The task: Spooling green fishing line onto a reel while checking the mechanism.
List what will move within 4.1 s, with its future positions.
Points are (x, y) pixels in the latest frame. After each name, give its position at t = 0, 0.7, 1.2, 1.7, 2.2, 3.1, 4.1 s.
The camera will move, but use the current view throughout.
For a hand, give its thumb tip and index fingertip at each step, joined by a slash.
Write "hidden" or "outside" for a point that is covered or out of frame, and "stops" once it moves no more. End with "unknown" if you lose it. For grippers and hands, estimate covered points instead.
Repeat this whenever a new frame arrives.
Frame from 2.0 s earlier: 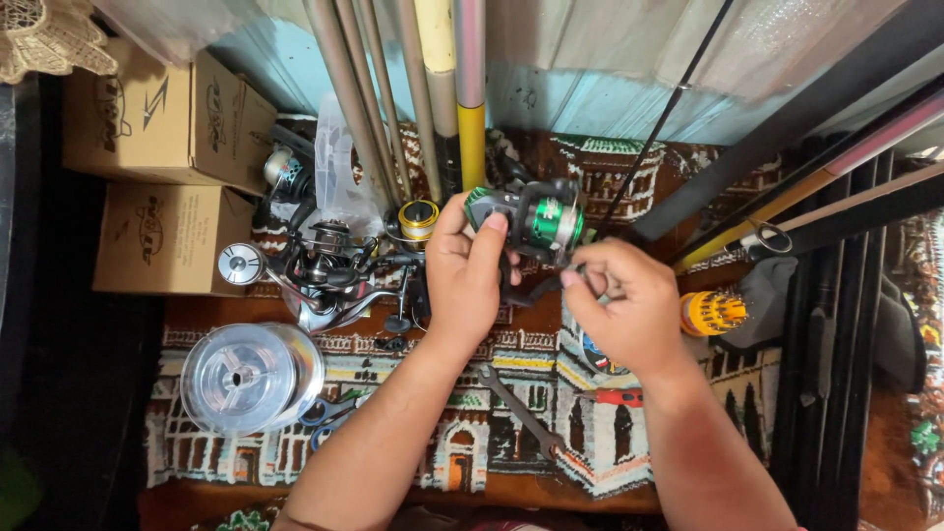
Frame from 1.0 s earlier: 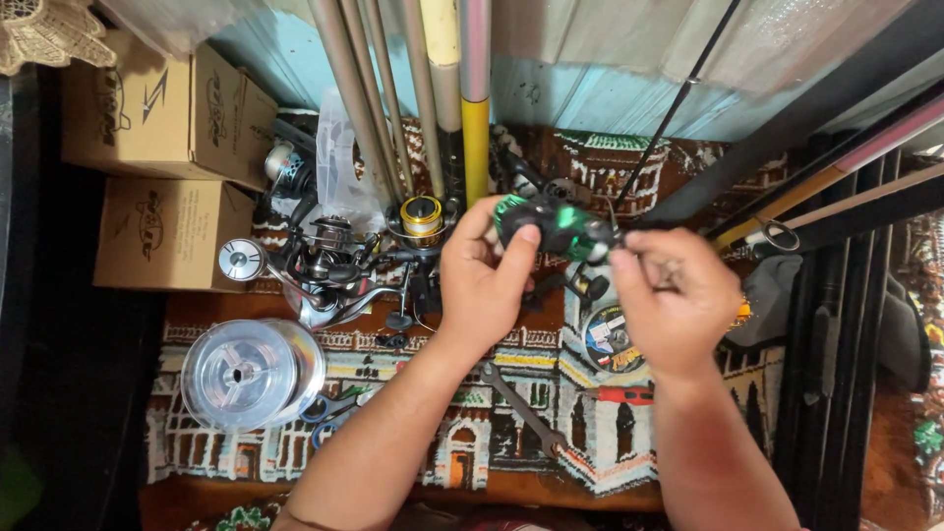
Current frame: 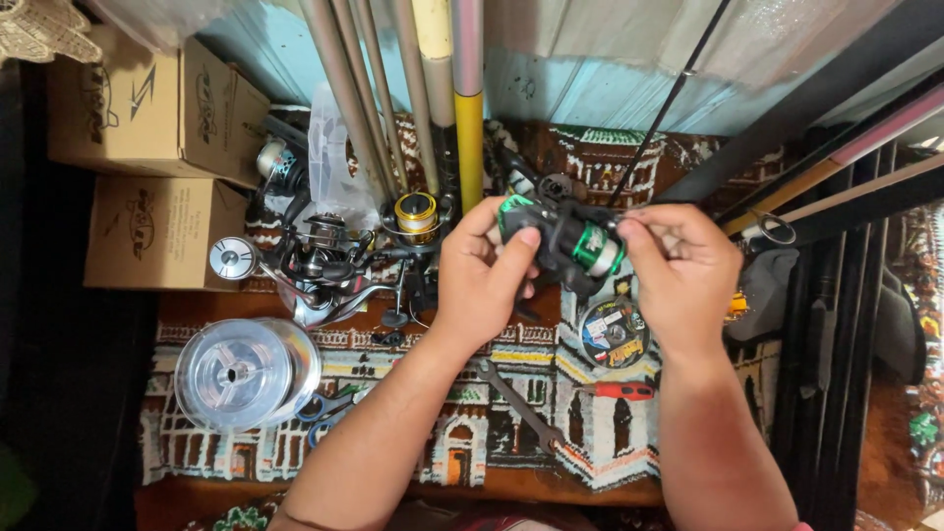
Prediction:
green and black fishing reel: (562, 240) (562, 238) (531, 213) (531, 217) (563, 240) (544, 223) (553, 237)
left hand: (531, 232)/(534, 212) (535, 235)/(537, 214) (508, 214)/(509, 195) (494, 211)/(506, 200) (534, 236)/(538, 216) (525, 223)/(527, 203) (519, 224)/(528, 210)
right hand: (628, 225)/(626, 217) (634, 223)/(635, 217) (586, 259)/(580, 262) (589, 256)/(587, 236) (640, 224)/(635, 219) (613, 247)/(611, 255) (626, 220)/(618, 210)

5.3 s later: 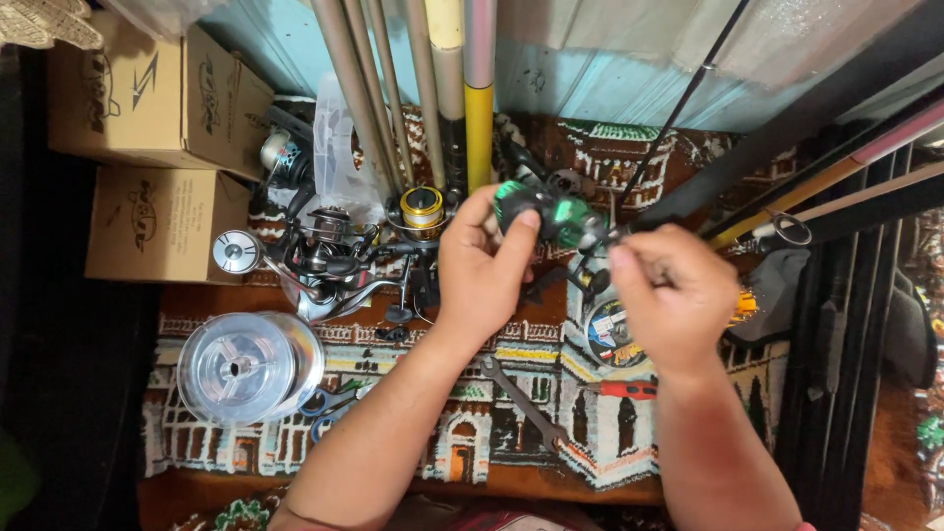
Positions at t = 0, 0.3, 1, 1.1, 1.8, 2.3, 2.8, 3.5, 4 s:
green and black fishing reel: (547, 217) (551, 222) (561, 233) (546, 218) (572, 237) (554, 221) (538, 205) (529, 201) (556, 226)
left hand: (529, 216)/(531, 197) (524, 215)/(531, 199) (534, 220)/(539, 204) (516, 209)/(523, 195) (544, 229)/(546, 207) (532, 223)/(530, 199) (505, 206)/(511, 196) (495, 200)/(504, 191) (527, 217)/(535, 201)
right hand: (615, 243)/(614, 247) (619, 228)/(605, 219) (632, 227)/(620, 208) (602, 251)/(598, 223) (643, 217)/(634, 210) (626, 236)/(633, 232) (574, 257)/(579, 249) (569, 261)/(575, 253) (626, 224)/(621, 205)

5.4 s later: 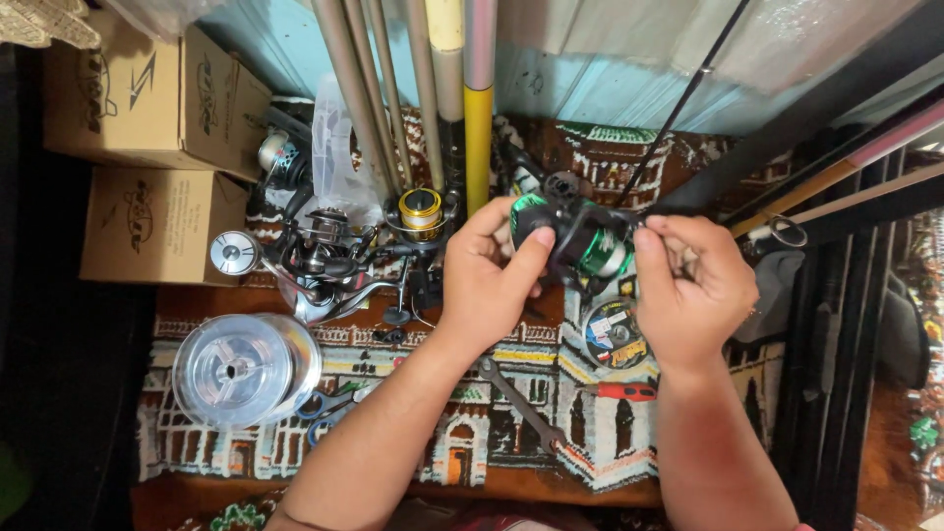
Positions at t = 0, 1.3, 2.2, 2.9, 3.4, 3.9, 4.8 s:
green and black fishing reel: (571, 236) (568, 240) (564, 231) (567, 237) (545, 218) (534, 213) (536, 206)
left hand: (547, 236)/(544, 213) (535, 223)/(543, 218) (543, 228)/(540, 208) (544, 234)/(544, 210) (524, 218)/(521, 197) (502, 204)/(509, 198) (508, 205)/(510, 192)
right hand: (643, 227)/(647, 222) (658, 225)/(628, 211) (639, 223)/(641, 222) (647, 223)/(654, 213) (602, 254)/(611, 250) (584, 257)/(585, 249) (578, 257)/(584, 256)

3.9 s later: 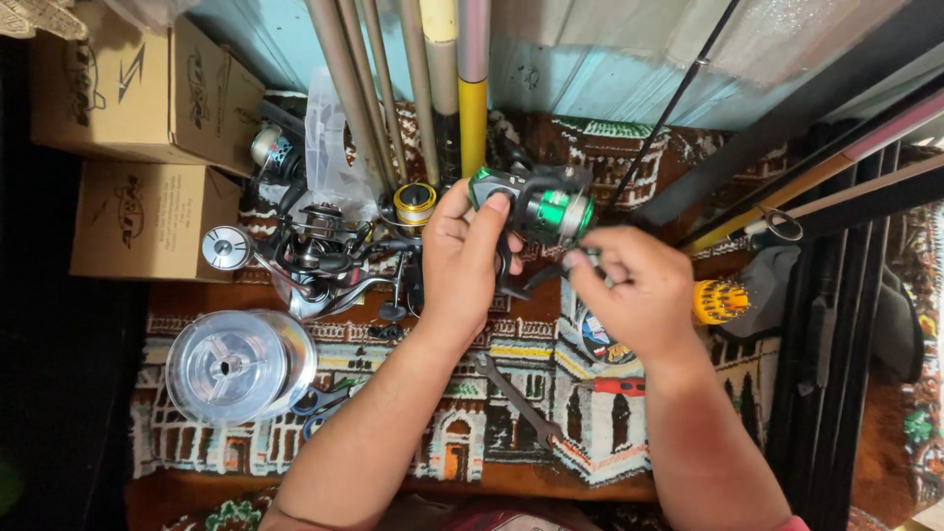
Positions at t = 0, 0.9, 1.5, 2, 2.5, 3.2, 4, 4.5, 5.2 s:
green and black fishing reel: (531, 207) (533, 199) (533, 204) (564, 230) (540, 205) (542, 211) (567, 233) (540, 207) (539, 208)
left hand: (498, 197)/(505, 191) (504, 198)/(506, 185) (499, 195)/(506, 189) (538, 222)/(540, 202) (525, 208)/(522, 187) (526, 213)/(521, 190) (543, 225)/(542, 203) (521, 207)/(518, 187) (517, 206)/(516, 188)
right hand: (581, 250)/(582, 243) (575, 251)/(581, 250) (582, 257)/(576, 244) (640, 214)/(638, 207) (599, 244)/(601, 247) (604, 237)/(608, 239) (629, 218)/(633, 206) (590, 246)/(592, 249) (590, 250)/(586, 250)

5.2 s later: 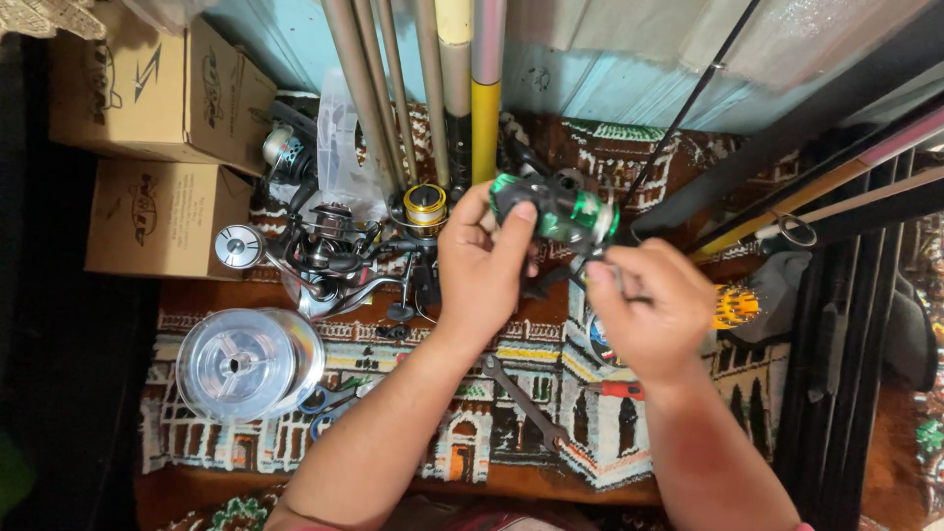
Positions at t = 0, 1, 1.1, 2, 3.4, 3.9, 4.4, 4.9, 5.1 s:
green and black fishing reel: (549, 211) (567, 233) (558, 224) (540, 205) (543, 206) (570, 230) (541, 210) (574, 233) (542, 208)
left hand: (527, 208)/(525, 190) (542, 221)/(544, 203) (530, 213)/(538, 200) (516, 206)/(514, 188) (510, 206)/(512, 188) (537, 221)/(540, 200) (504, 202)/(513, 196) (545, 221)/(549, 201) (513, 200)/(518, 186)
right hand: (599, 253)/(595, 253) (637, 216)/(634, 203) (633, 218)/(617, 207) (573, 260)/(577, 254) (574, 266)/(574, 257) (645, 223)/(628, 213) (578, 254)/(583, 252) (636, 218)/(631, 206) (601, 249)/(584, 244)

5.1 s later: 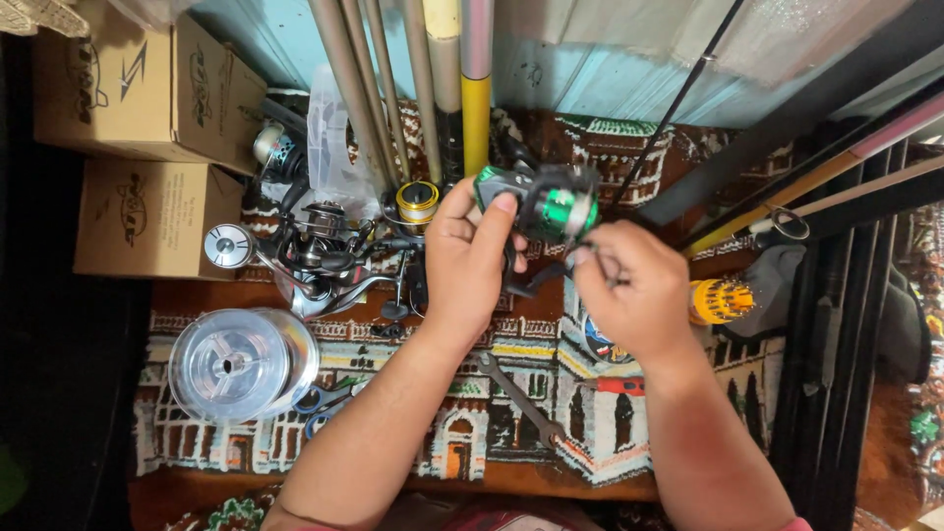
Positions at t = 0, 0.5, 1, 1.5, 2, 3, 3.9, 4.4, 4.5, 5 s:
green and black fishing reel: (534, 205) (547, 211) (530, 202) (562, 223) (535, 206) (530, 198) (538, 207) (548, 215) (537, 205) (568, 229)
left hand: (505, 198)/(510, 183) (528, 211)/(525, 189) (496, 195)/(507, 193) (539, 223)/(534, 198) (499, 196)/(508, 196) (498, 194)/(502, 189) (512, 203)/(512, 188) (516, 208)/(522, 196) (506, 201)/(513, 193) (543, 221)/(543, 202)
right hand: (594, 246)/(576, 241) (620, 233)/(619, 231) (584, 246)/(583, 235) (649, 221)/(642, 212) (581, 245)/(585, 232) (566, 264)/(566, 254) (581, 258)/(582, 253) (613, 230)/(600, 225) (582, 254)/(583, 250) (645, 213)/(638, 204)

